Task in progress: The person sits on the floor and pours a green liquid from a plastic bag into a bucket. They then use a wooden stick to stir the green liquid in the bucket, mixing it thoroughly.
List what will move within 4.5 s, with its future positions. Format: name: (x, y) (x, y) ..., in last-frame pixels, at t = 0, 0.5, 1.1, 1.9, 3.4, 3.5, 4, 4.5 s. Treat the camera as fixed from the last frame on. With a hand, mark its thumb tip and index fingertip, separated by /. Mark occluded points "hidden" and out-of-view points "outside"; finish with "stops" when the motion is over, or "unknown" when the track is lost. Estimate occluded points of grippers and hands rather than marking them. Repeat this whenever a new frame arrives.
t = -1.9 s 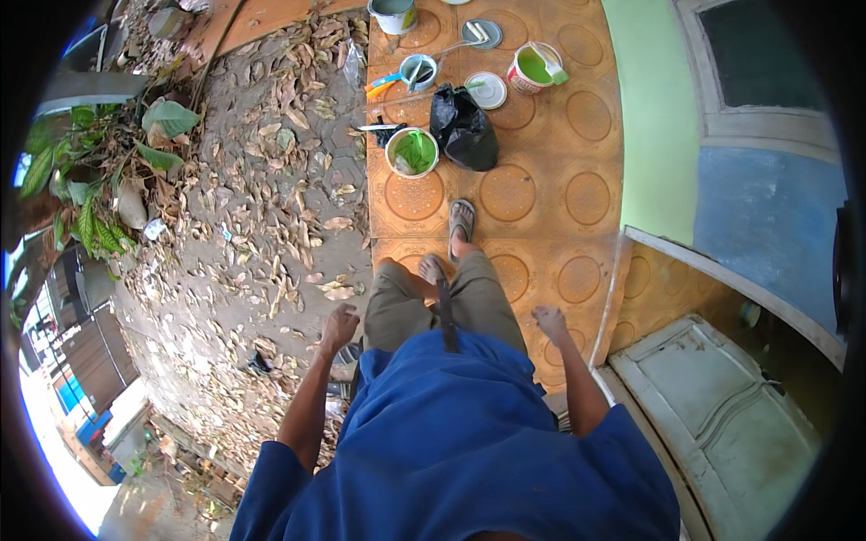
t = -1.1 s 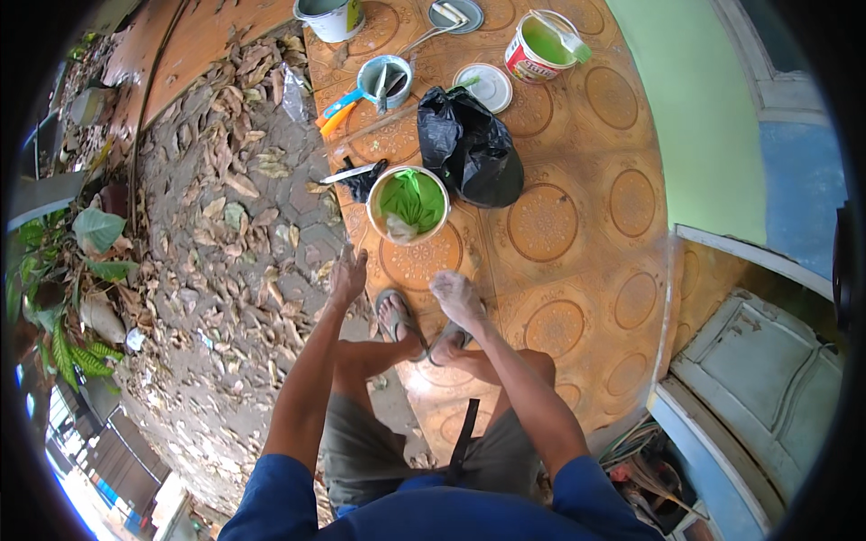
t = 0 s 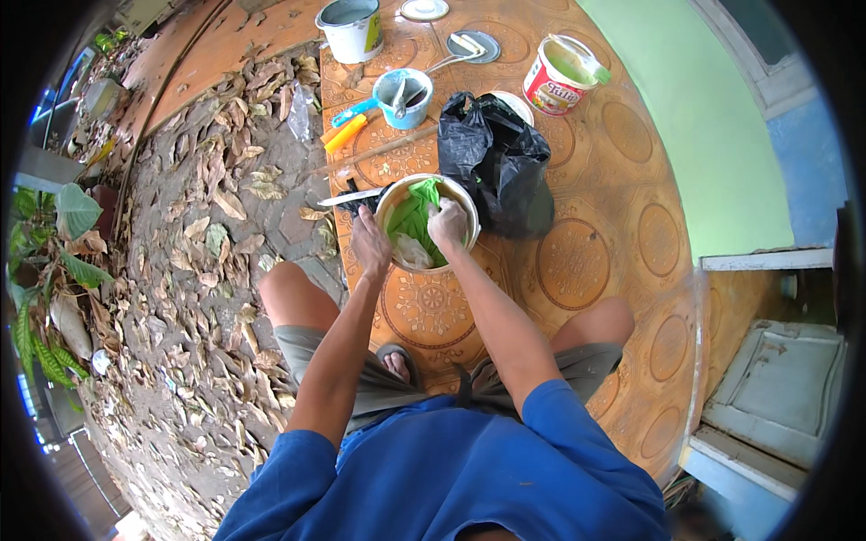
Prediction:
plastic bag of green paint: (414, 220) (417, 229) (423, 241) (444, 239) (470, 269) (472, 270) (483, 280) (506, 281)
red and white bucket with orange-stained interior: (426, 223) (426, 223) (426, 223) (426, 223) (436, 266) (438, 267) (436, 287) (409, 287)
left hand: (363, 207)/(373, 222) (362, 208)/(373, 214) (380, 218)/(374, 205) (421, 215)/(419, 214) (433, 225)/(428, 238) (428, 224)/(420, 237) (433, 217)/(420, 236) (431, 197)/(439, 216)
right hand: (431, 205)/(439, 203) (444, 209)/(447, 204) (457, 212)/(452, 202) (456, 228)/(463, 217) (490, 259)/(482, 268) (494, 258)/(485, 267) (491, 256)/(484, 262) (492, 244)/(477, 254)

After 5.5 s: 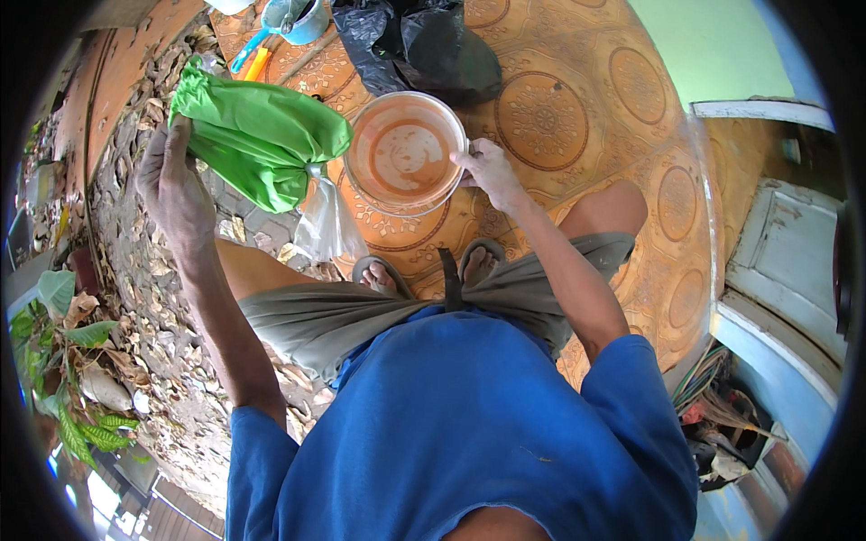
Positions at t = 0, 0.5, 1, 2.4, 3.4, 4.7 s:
plastic bag of green paint: (262, 139) (310, 145) (338, 142) (397, 128) (390, 128) (382, 131)
red and white bucket with orange-stained interior: (405, 153) (473, 159) (501, 150) (540, 130) (539, 126) (537, 111)
left hand: (178, 126)/(191, 116) (259, 127)/(274, 135) (298, 123)/(306, 135) (368, 103)/(363, 120) (368, 106)/(369, 117) (381, 98)/(382, 103)
right hand: (457, 150)/(461, 154) (527, 169)/(536, 166) (552, 163)/(563, 165) (580, 163)/(592, 159) (596, 135)/(603, 133) (616, 145)/(611, 122)

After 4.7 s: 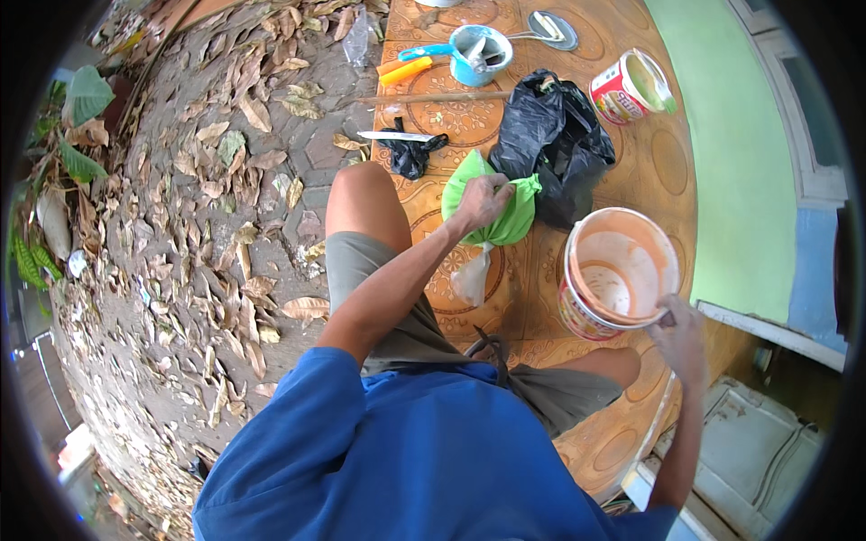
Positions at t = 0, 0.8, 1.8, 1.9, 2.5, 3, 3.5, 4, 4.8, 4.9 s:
plastic bag of green paint: (492, 212) (465, 199) (461, 201) (465, 201) (490, 199) (497, 205) (501, 212) (508, 219) (498, 271) (497, 272)
red and white bucket with orange-stained interior: (617, 273) (288, 83) (336, 64) (359, 52) (642, 254) (593, 270) (601, 278) stops
left hand: (511, 188)/(506, 190) (515, 215)/(511, 216) (512, 219)/(512, 219) (514, 219)/(513, 220) (499, 212)/(490, 214) (493, 209)/(484, 214) (491, 213)/(479, 220) (502, 221)/(494, 225) (505, 256)/(490, 262) (502, 260)/(493, 262)
right hand: (656, 324)/(662, 308) (347, 18)/(342, 24) (394, 29)/(386, 30) (426, 15)/(419, 15) (661, 274)/(660, 287) (561, 296)/(567, 297) (500, 265)/(534, 247) (474, 249)/(526, 222) (480, 259)/(492, 255) (483, 259)/(493, 257)

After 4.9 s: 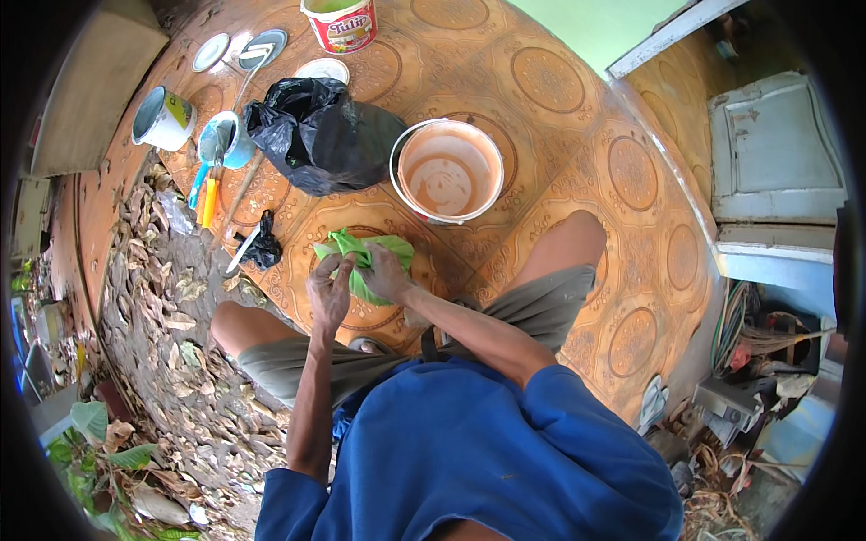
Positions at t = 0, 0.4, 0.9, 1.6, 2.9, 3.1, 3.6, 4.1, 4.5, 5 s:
plastic bag of green paint: (368, 264) (367, 269) (406, 269) (471, 281) (504, 260) (505, 254) (505, 245) (514, 239) (506, 244) (498, 250)
left hand: (349, 259)/(349, 266) (329, 246)/(327, 236) (363, 220)/(407, 228) (460, 255)/(484, 256) (505, 276)/(527, 273) (505, 267)/(527, 261) (509, 257)/(529, 250) (517, 253)/(534, 252) (511, 250)/(531, 247) (498, 261)/(520, 258)
right hand: (355, 265)/(362, 254) (362, 267)/(366, 264) (407, 265)/(410, 259) (466, 244)/(471, 249) (489, 212)/(505, 209) (488, 207)/(508, 202) (479, 201)/(498, 202) (488, 204)/(505, 196) (478, 201)/(506, 192) (468, 205)/(499, 195)

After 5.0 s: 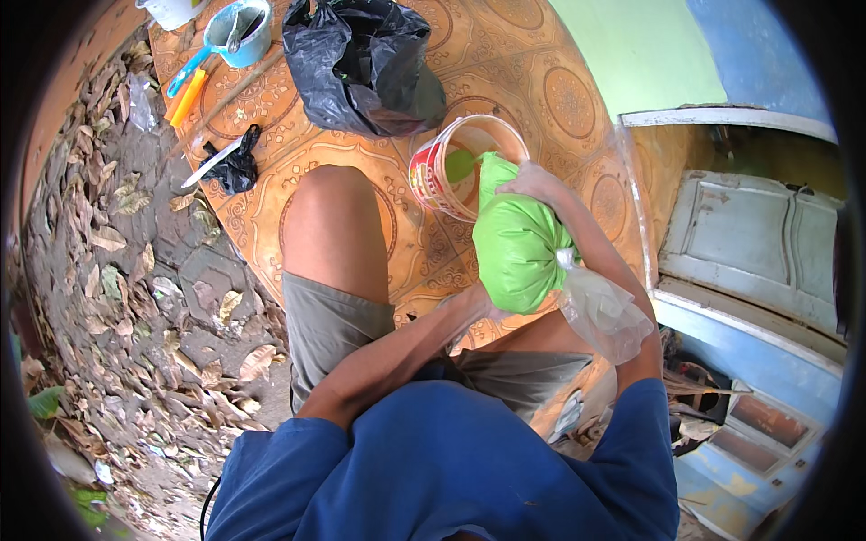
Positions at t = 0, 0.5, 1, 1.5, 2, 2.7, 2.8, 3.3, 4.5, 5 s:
plastic bag of green paint: (518, 245) (519, 251) (520, 256) (527, 250) (529, 249) (537, 243) (539, 242) (545, 247) (545, 256) (536, 253)
right hand: (494, 192)/(519, 192) (493, 201)/(516, 195) (492, 208)/(513, 199) (500, 202)/(521, 185) (497, 206)/(520, 199) (501, 198)/(521, 186) (503, 196)/(521, 183) (512, 196)/(525, 187) (512, 209)/(524, 204) (508, 201)/(512, 192)

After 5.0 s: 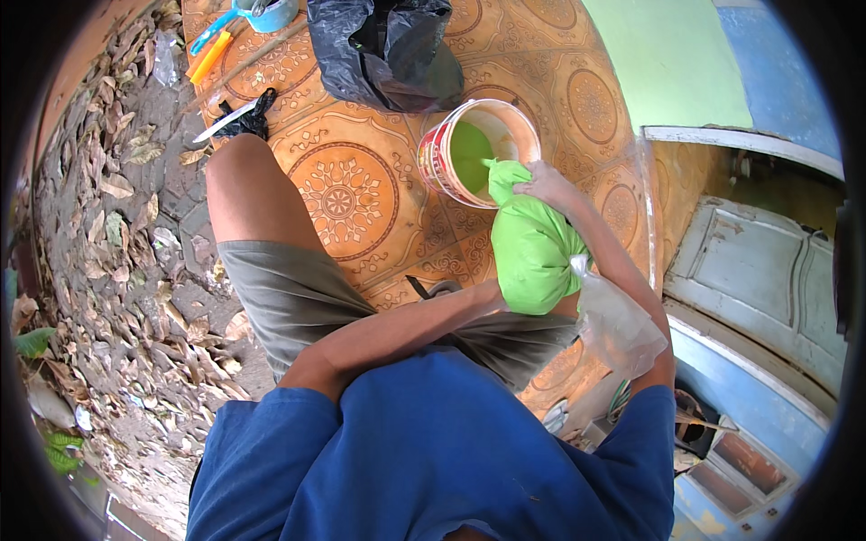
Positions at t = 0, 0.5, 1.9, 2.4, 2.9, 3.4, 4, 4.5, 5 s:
plastic bag of green paint: (534, 246) (508, 241) (478, 221) (456, 216) (420, 211) (384, 164) (375, 115) (367, 126) (372, 125)
left hand: (540, 256)/(561, 259) (505, 246)/(527, 249) (439, 218)/(446, 228) (416, 201)/(419, 214) (371, 38)/(342, 45) (329, 98)/(324, 99) (340, 118)/(337, 113) (349, 117)/(333, 116) (341, 132)/(332, 137)
right hand: (513, 190)/(518, 182) (510, 198)/(512, 185) (519, 194)/(517, 185) (484, 210)/(483, 200) (453, 209)/(454, 191) (417, 140)/(416, 125) (400, 76)/(401, 71) (387, 100)/(402, 77) (556, 138)/(568, 139)

